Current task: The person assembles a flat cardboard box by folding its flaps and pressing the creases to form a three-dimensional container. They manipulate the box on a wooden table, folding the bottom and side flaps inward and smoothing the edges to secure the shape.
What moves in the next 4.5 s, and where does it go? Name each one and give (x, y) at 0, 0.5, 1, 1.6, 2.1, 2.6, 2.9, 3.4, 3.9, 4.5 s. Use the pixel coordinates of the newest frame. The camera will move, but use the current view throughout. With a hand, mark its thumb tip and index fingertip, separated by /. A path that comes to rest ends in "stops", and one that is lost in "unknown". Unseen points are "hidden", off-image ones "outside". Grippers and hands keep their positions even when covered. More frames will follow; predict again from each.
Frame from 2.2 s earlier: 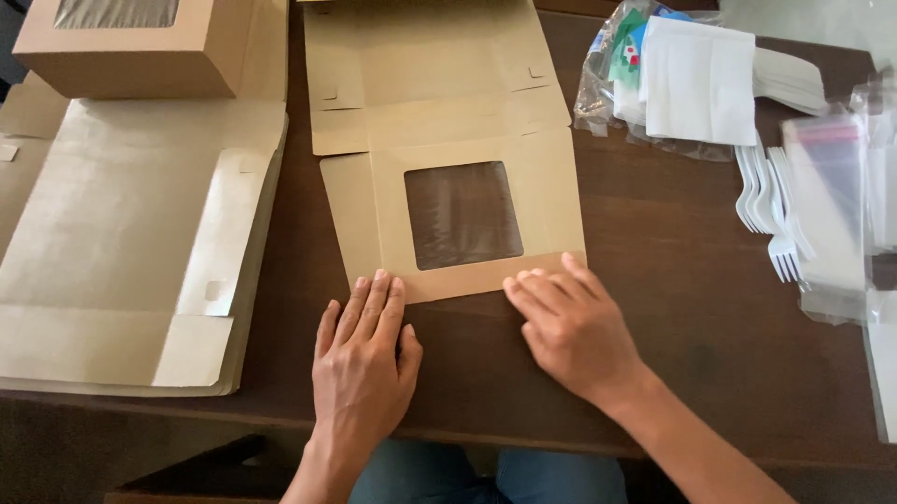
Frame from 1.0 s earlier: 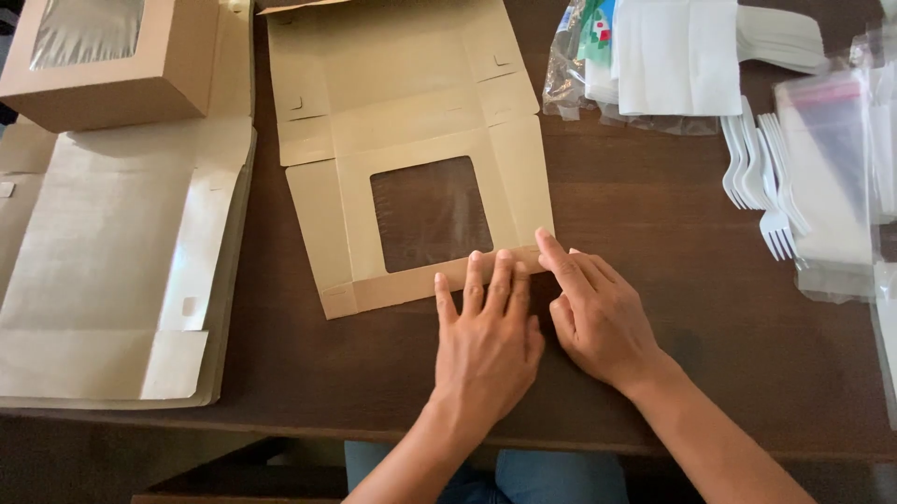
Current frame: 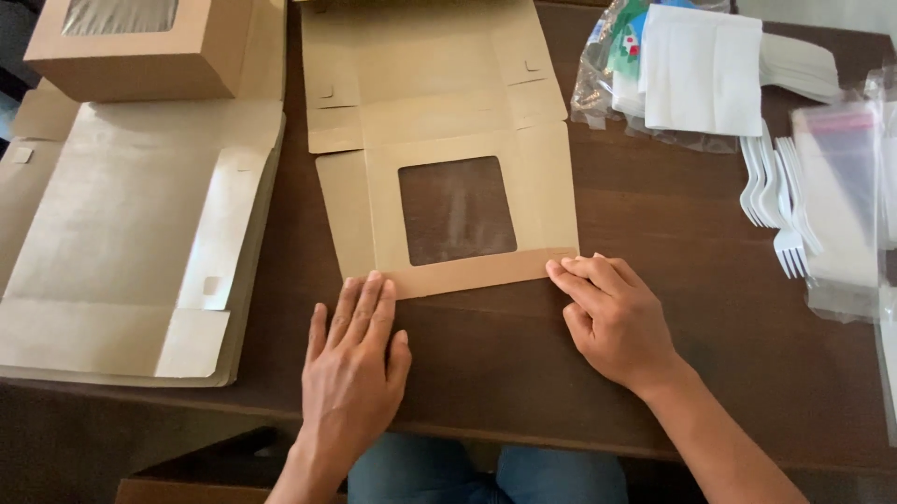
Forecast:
left hand: (402, 337)/(390, 284) (396, 338)/(383, 286) (371, 341)/(369, 283) (385, 336)/(385, 288) (400, 334)/(388, 288) (512, 319)/(496, 269) (561, 313)/(552, 261) (539, 325)/(528, 269) (412, 329)/(398, 281) (398, 330)/(393, 279)
right hand: (585, 289)/(553, 265) (518, 305)/(499, 277) (393, 314)/(385, 311) (484, 310)/(461, 290) (578, 288)/(553, 269) (585, 289)/(553, 267) (591, 293)/(564, 251) (581, 290)/(552, 266) (562, 288)/(546, 266) (421, 327)/(412, 301)

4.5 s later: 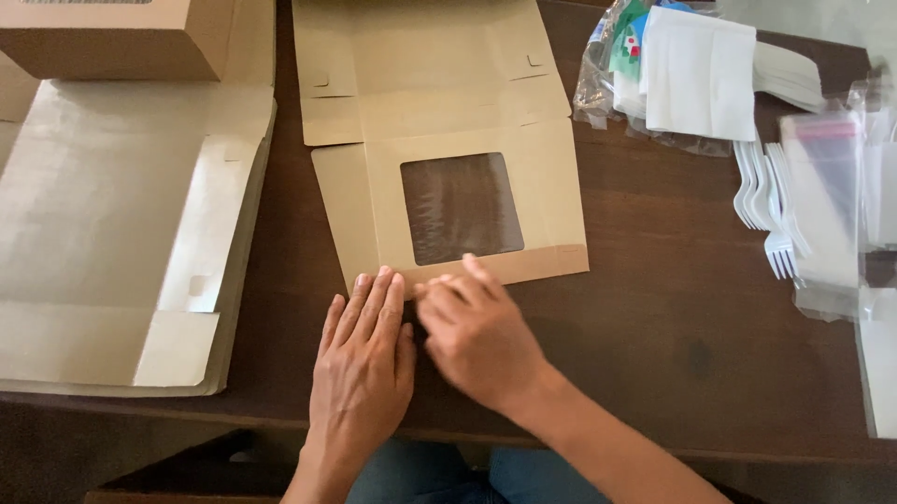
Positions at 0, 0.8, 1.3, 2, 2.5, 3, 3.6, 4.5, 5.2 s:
flat brown cardboard box with window: (440, 141) (447, 142) (450, 145) (465, 159) (469, 175) (467, 249) (457, 221) (447, 219) (445, 219)
left hand: (404, 331)/(399, 279) (404, 328)/(403, 281) (409, 316)/(399, 276) (429, 336)/(415, 282) (400, 343)/(414, 299) (401, 401)/(400, 364) (325, 164)/(322, 193) (368, 201)/(321, 144) (401, 318)/(376, 261)
right hand: (427, 328)/(418, 301) (538, 304)/(514, 283) (568, 283)/(563, 242) (552, 312)/(553, 285) (591, 295)/(580, 305) (699, 278)/(615, 285) (593, 262)/(622, 200) (560, 271)/(555, 232) (559, 277)/(552, 263)

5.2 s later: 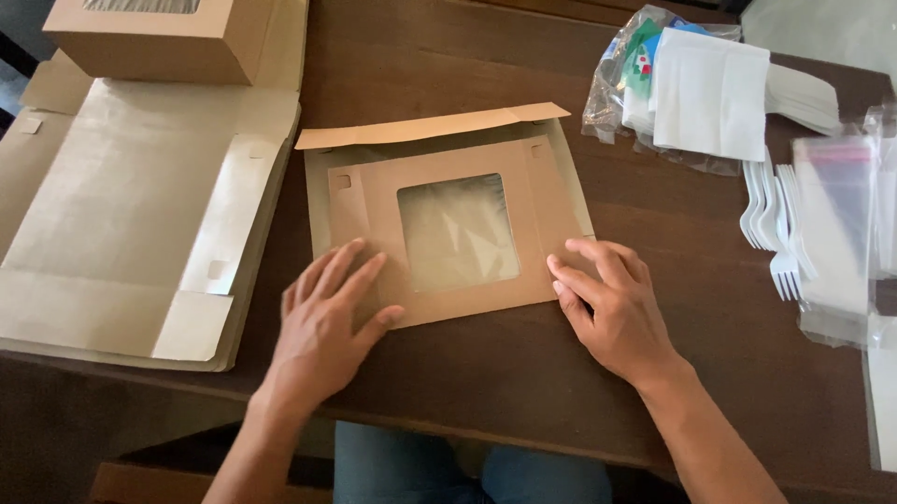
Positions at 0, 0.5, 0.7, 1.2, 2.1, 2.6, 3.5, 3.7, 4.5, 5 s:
left hand: (402, 313)/(382, 258) (394, 313)/(376, 264) (393, 312)/(377, 265) (369, 301)/(376, 265) (372, 299)/(373, 268) (447, 356)/(434, 315) (535, 355)/(547, 300) (486, 366)/(498, 306) (359, 357)/(371, 317) (355, 362)/(371, 318)
right hand: (558, 284)/(552, 270) (510, 324)/(511, 317) (474, 332)/(471, 324) (388, 356)/(376, 327) (561, 323)/(552, 303) (582, 315)/(565, 295) (590, 323)/(570, 288) (588, 322)/(565, 288) (507, 336)/(497, 306) (380, 363)/(376, 325)

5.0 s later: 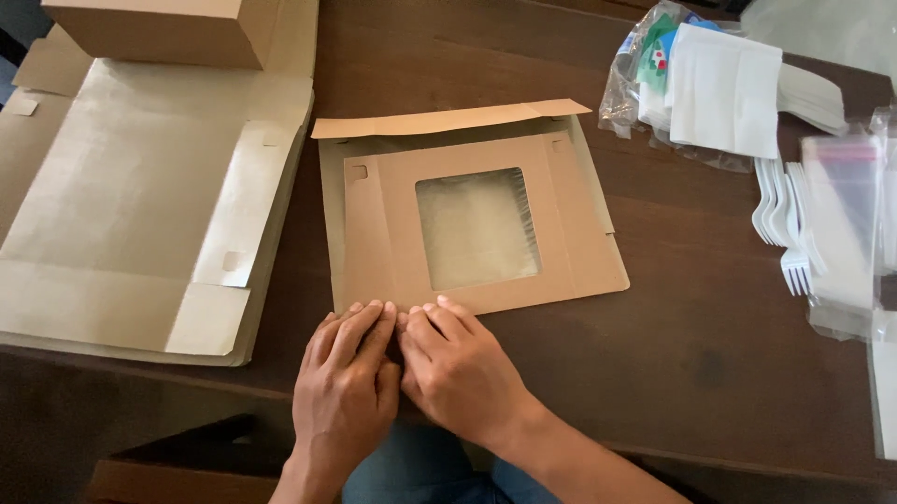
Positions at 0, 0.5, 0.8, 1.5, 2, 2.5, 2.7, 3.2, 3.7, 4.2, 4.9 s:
left hand: (376, 355)/(391, 311) (376, 354)/(391, 310) (378, 354)/(393, 311) (495, 347)/(488, 304) (594, 329)/(592, 285) (489, 344)/(495, 301) (417, 352)/(426, 312) (386, 345)/(391, 318) (377, 343)/(389, 320) (379, 346)/(389, 318) (415, 355)/(424, 318)
right hand: (402, 356)/(398, 318) (497, 341)/(482, 313) (578, 323)/(561, 299) (619, 311)/(602, 290) (614, 308)/(604, 286) (609, 313)/(592, 285) (605, 313)/(590, 287) (532, 324)/(521, 301) (398, 355)/(395, 325) (501, 339)/(478, 311) (618, 309)/(602, 287)

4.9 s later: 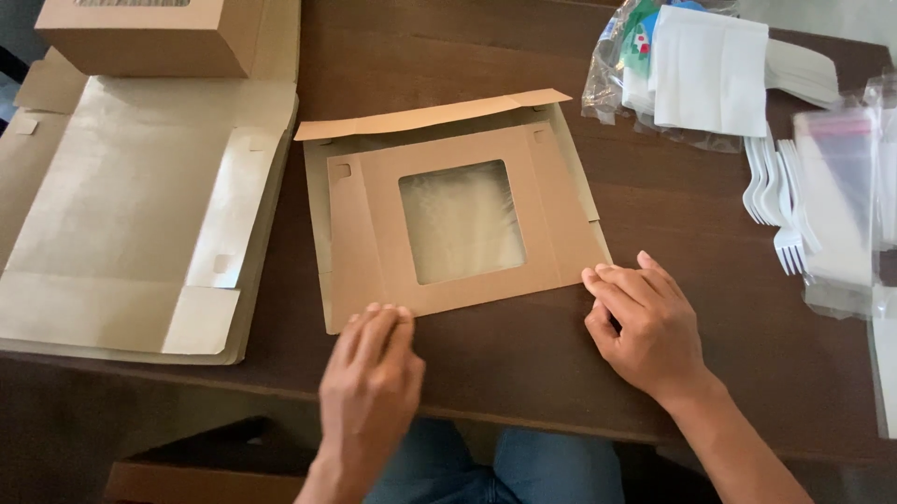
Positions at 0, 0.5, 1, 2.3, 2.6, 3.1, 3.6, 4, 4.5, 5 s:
flat brown cardboard box with window: (453, 213) (454, 214) (454, 212) (443, 142) stops
left hand: (401, 350)/(407, 312) (539, 326)/(545, 284) (522, 336)/(536, 292) (498, 270)/(485, 207) (536, 266)/(531, 208) (535, 265)/(527, 209) (437, 274)/(427, 223) (394, 266)/(387, 224) (381, 265)/(377, 223) (364, 270)/(352, 211)
right hand: (603, 296)/(586, 275) (607, 300)/(587, 274) (595, 294)/(587, 276) (564, 217)/(564, 206) (565, 218)/(563, 205) (566, 218)/(561, 208) (566, 218)/(561, 205) (559, 219)/(552, 203) (466, 243)/(458, 229) (388, 259)/(386, 254)

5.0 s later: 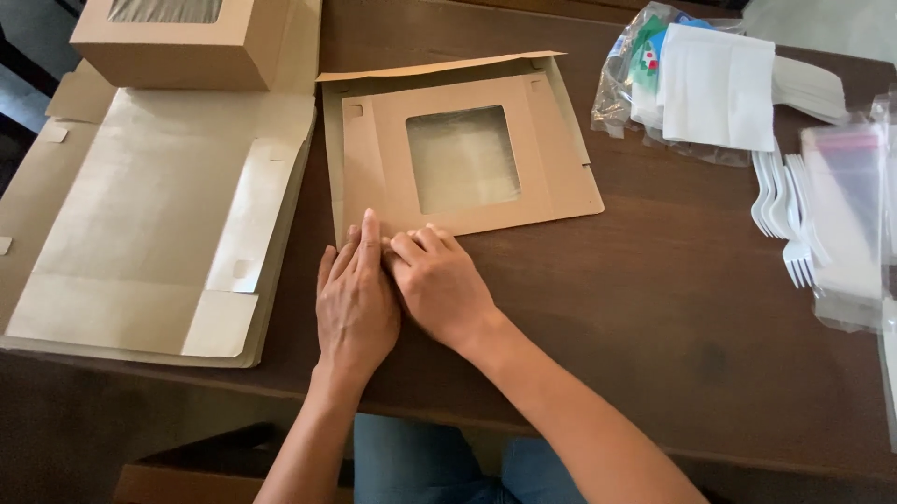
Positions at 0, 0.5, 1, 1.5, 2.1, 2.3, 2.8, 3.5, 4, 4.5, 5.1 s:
left hand: (380, 276)/(370, 219) (387, 273)/(391, 231) (401, 267)/(394, 232) (492, 267)/(472, 226) (576, 266)/(562, 212) (573, 268)/(560, 213) (481, 277)/(468, 229) (395, 278)/(382, 237) (384, 279)/(380, 239) stops
right hand: (403, 266)/(401, 262) (493, 258)/(475, 235) (596, 232)/(578, 219) (603, 234)/(582, 215) (592, 233)/(575, 214) (582, 230)/(576, 222) (582, 228)/(577, 223) (550, 241)/(538, 225) (426, 265)/(412, 249) (444, 264)/(432, 251) (579, 236)/(560, 226)

